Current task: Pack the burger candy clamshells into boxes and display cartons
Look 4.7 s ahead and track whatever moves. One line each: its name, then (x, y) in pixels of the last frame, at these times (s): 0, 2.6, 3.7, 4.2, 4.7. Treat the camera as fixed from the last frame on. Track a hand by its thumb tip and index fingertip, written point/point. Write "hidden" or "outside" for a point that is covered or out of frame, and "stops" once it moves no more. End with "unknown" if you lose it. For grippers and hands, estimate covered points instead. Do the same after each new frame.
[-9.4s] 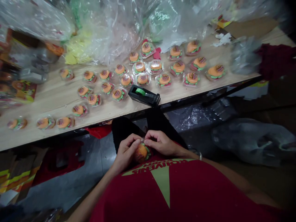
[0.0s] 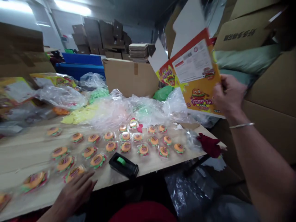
red and yellow printed display carton: (193, 77) hidden outside outside outside
right hand: (217, 85)/(213, 79) (36, 210)/(40, 199) (89, 193)/(89, 193) (131, 215)/(125, 217) (116, 201)/(114, 196)

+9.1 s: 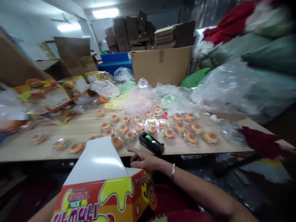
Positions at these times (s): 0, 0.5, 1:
red and yellow printed display carton: (107, 191) (91, 210) outside
right hand: (128, 167)/(125, 158) (125, 174)/(121, 198) outside/(105, 202)

